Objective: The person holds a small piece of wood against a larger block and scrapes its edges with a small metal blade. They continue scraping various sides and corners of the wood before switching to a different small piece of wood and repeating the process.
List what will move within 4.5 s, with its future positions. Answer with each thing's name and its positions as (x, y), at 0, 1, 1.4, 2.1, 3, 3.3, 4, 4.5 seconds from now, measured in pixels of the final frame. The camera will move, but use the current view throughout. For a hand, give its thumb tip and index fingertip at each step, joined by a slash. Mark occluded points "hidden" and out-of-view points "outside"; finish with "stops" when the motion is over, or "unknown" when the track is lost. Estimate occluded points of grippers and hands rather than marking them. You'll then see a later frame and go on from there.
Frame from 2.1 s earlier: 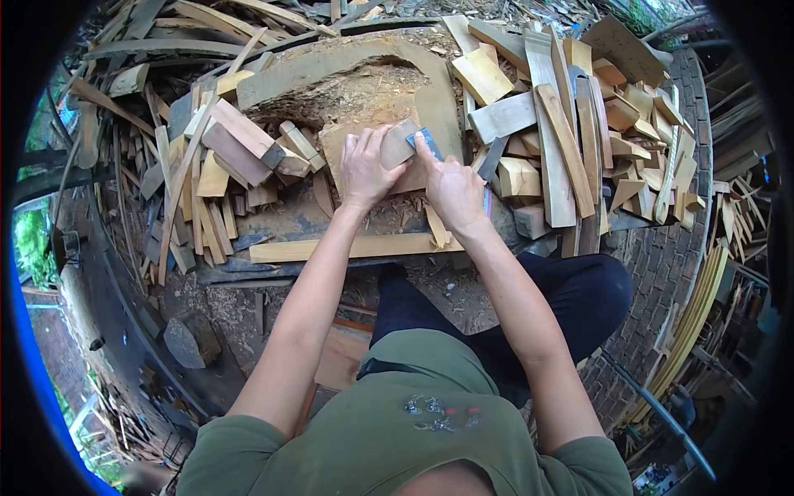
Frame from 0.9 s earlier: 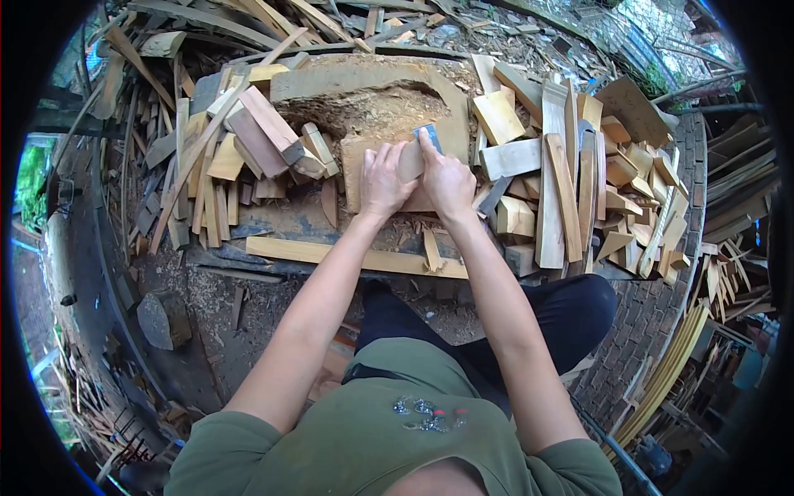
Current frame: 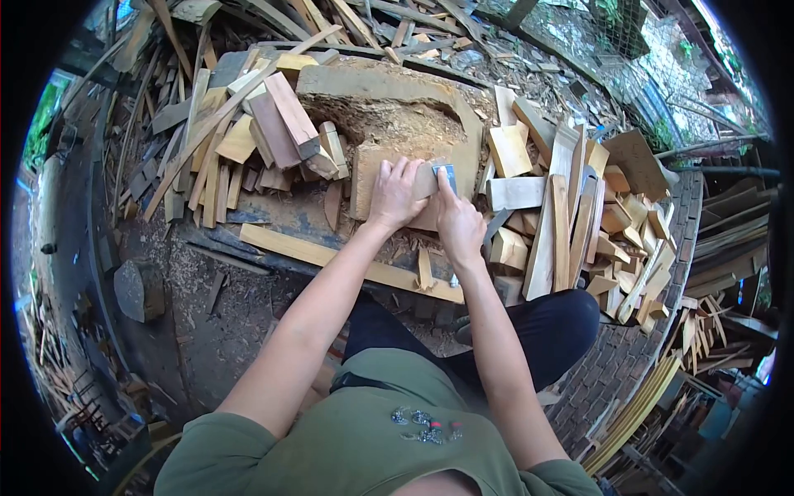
small pale wood block: (427, 179) (434, 179) (436, 184) stops
small blue-grey metal blade: (445, 177) (428, 183) (429, 188) (433, 200) (434, 193) (434, 188) (434, 190) (433, 194)
left hand: (421, 195)/(419, 159) (425, 207)/(410, 175) (410, 215)/(423, 142) (433, 218)/(418, 156) (434, 214)/(417, 152) (433, 215)/(417, 153) (433, 217)/(415, 153) (437, 221)/(420, 157)
right hand: (442, 198)/(442, 173) (427, 205)/(432, 177) (430, 210)/(436, 180) (435, 226)/(432, 189) (433, 216)/(432, 186) (436, 211)/(430, 178) (436, 215)/(429, 181) (437, 217)/(429, 184)

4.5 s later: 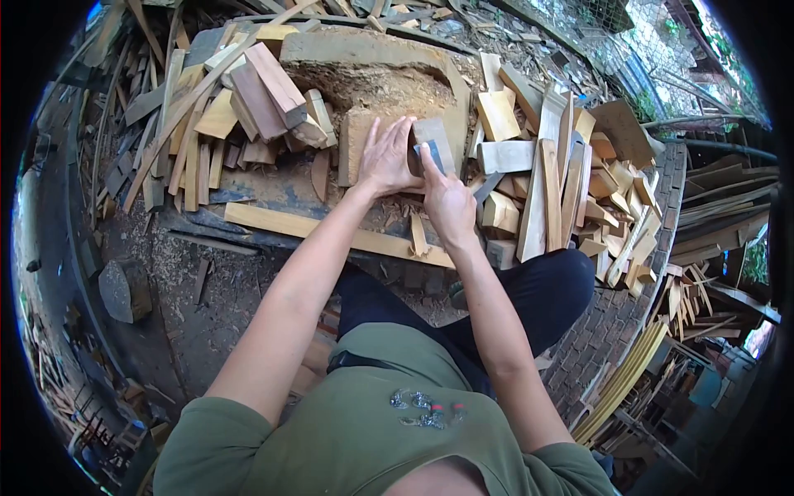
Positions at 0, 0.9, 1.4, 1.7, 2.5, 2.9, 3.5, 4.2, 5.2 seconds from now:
small pale wood block: (434, 145) (432, 143) (432, 143) (430, 143) (430, 143) (431, 143) (432, 143) (413, 153) (419, 150)
small blue-grey metal blade: (429, 156) (422, 151) (426, 152) (426, 142) (427, 151) (426, 156) (425, 143) (431, 163) (413, 157)
left hand: (432, 184)/(412, 120) (423, 176)/(407, 114) (425, 178)/(406, 114) (423, 180)/(406, 115) (424, 180)/(406, 116) (426, 180)/(406, 116) (423, 177)/(406, 114) (379, 170)/(405, 128) (408, 167)/(392, 139)
right hand: (433, 179)/(425, 146) (425, 174)/(416, 143) (430, 177)/(423, 146) (429, 165)/(421, 135) (428, 172)/(422, 145) (432, 181)/(423, 150) (425, 165)/(420, 136) (432, 185)/(433, 154) (415, 180)/(408, 150)

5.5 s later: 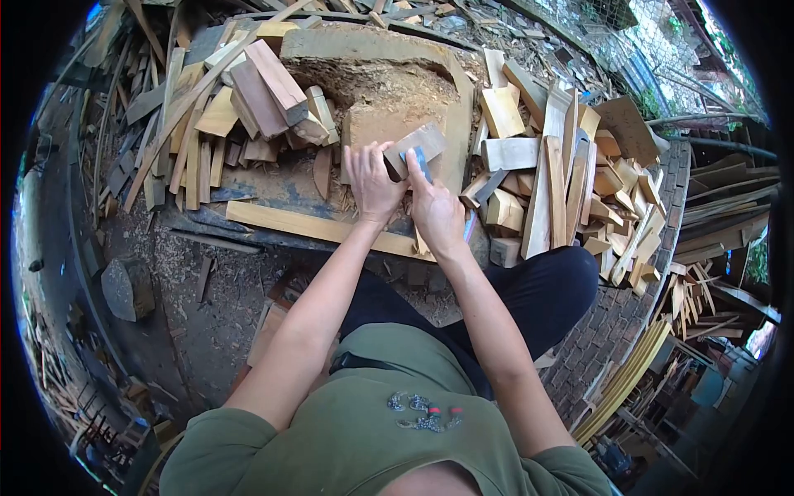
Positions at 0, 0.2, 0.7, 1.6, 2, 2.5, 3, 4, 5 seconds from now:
small blue-grey metal blade: (417, 161) (416, 145) (414, 152) (422, 143) (435, 131) (434, 135) (436, 140) (433, 130) (439, 134)
right hand: (419, 189)/(411, 156) (416, 169)/(411, 137) (412, 179)/(407, 142) (415, 168)/(421, 134) (430, 153)/(437, 125) (430, 157)/(435, 124) (439, 159)/(428, 127) (442, 151)/(422, 123) (449, 155)/(431, 129)

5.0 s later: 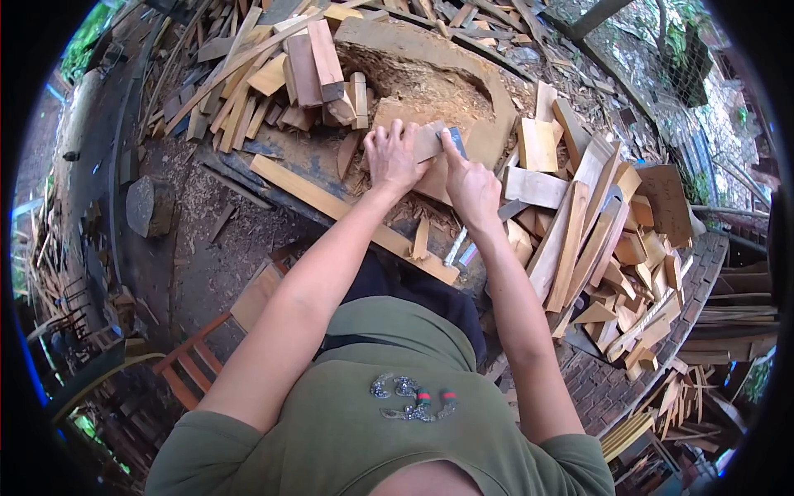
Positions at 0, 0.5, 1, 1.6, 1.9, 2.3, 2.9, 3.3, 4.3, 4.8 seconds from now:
small pale wood block: (427, 143) (424, 142) (427, 143) (410, 136) stops
small blue-grey metal blade: (453, 141) (451, 140) (450, 117) (436, 141) (440, 142) (429, 124) (428, 119) (434, 137) (433, 137) (451, 154)
left hand: (427, 159)/(414, 128) (424, 160)/(410, 128) (426, 165)/(416, 125) (402, 119)/(392, 104) stops
right hand: (457, 164)/(447, 134) (453, 162)/(441, 134) (449, 133)/(442, 111) (440, 162)/(436, 136) (441, 162)/(435, 134) (431, 143)/(423, 116) (436, 143)/(422, 115) (439, 154)/(425, 122) (439, 155)/(425, 127) (459, 177)/(452, 149)

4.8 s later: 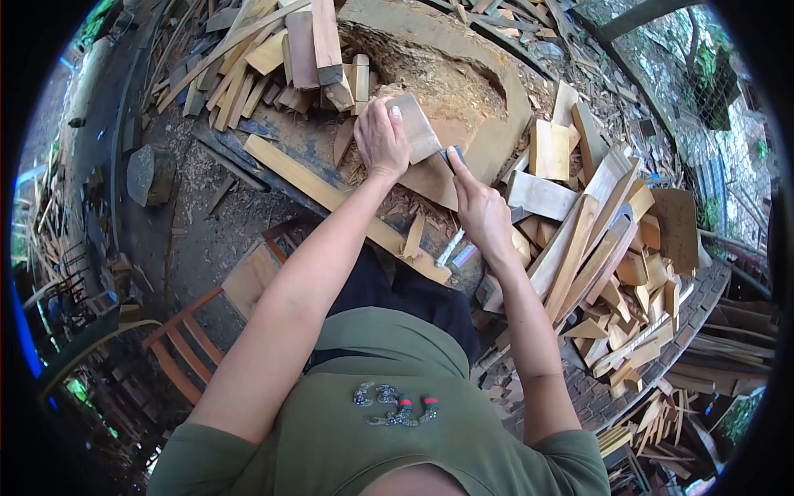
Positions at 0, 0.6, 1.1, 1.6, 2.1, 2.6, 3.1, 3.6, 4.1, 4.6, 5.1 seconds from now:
small blue-grey metal blade: (453, 156) (432, 121) (437, 132) (439, 133) (432, 114) (451, 153) (465, 167) (448, 138) (443, 134) (425, 112) (437, 130)
left hand: (398, 111)/(390, 98) (397, 107)/(391, 97) (398, 104)/(391, 96) (397, 102)/(390, 97) (397, 104)/(391, 99) (395, 103)/(389, 97) (412, 103)/(389, 94) (399, 103)/(391, 95) stops
right hand: (458, 182)/(454, 151) (435, 147)/(431, 113) (445, 159)/(437, 125) (442, 159)/(434, 122) (441, 145)/(431, 106) (452, 181)/(446, 141) (471, 190)/(473, 158) (451, 160)/(447, 133) (449, 152)/(441, 129) (436, 129)/(425, 109) (447, 146)/(437, 123)

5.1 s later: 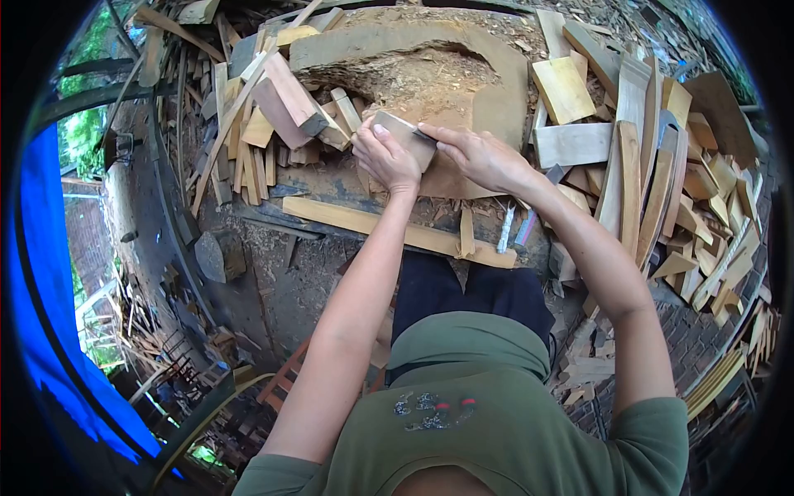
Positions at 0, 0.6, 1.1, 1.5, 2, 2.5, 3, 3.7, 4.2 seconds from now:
small blue-grey metal blade: (426, 134) (412, 129) (416, 128) (414, 130) (397, 120) (445, 128) (442, 144) (436, 126) (451, 153)
left hand: (378, 125)/(370, 118) (378, 125)/(371, 118) (378, 126)/(370, 120) (375, 125)/(367, 120) (374, 125)/(368, 120) (379, 122)/(373, 115) (379, 122)/(374, 113) (379, 121)/(372, 108) (411, 154)/(352, 130)
right hand: (441, 146)/(423, 126) (426, 136)/(407, 120) (433, 136)/(413, 118) (434, 143)/(419, 123) (420, 131)/(402, 106) (461, 150)/(439, 119) (460, 168)/(431, 138) (445, 150)/(430, 120) (461, 183)/(457, 146)

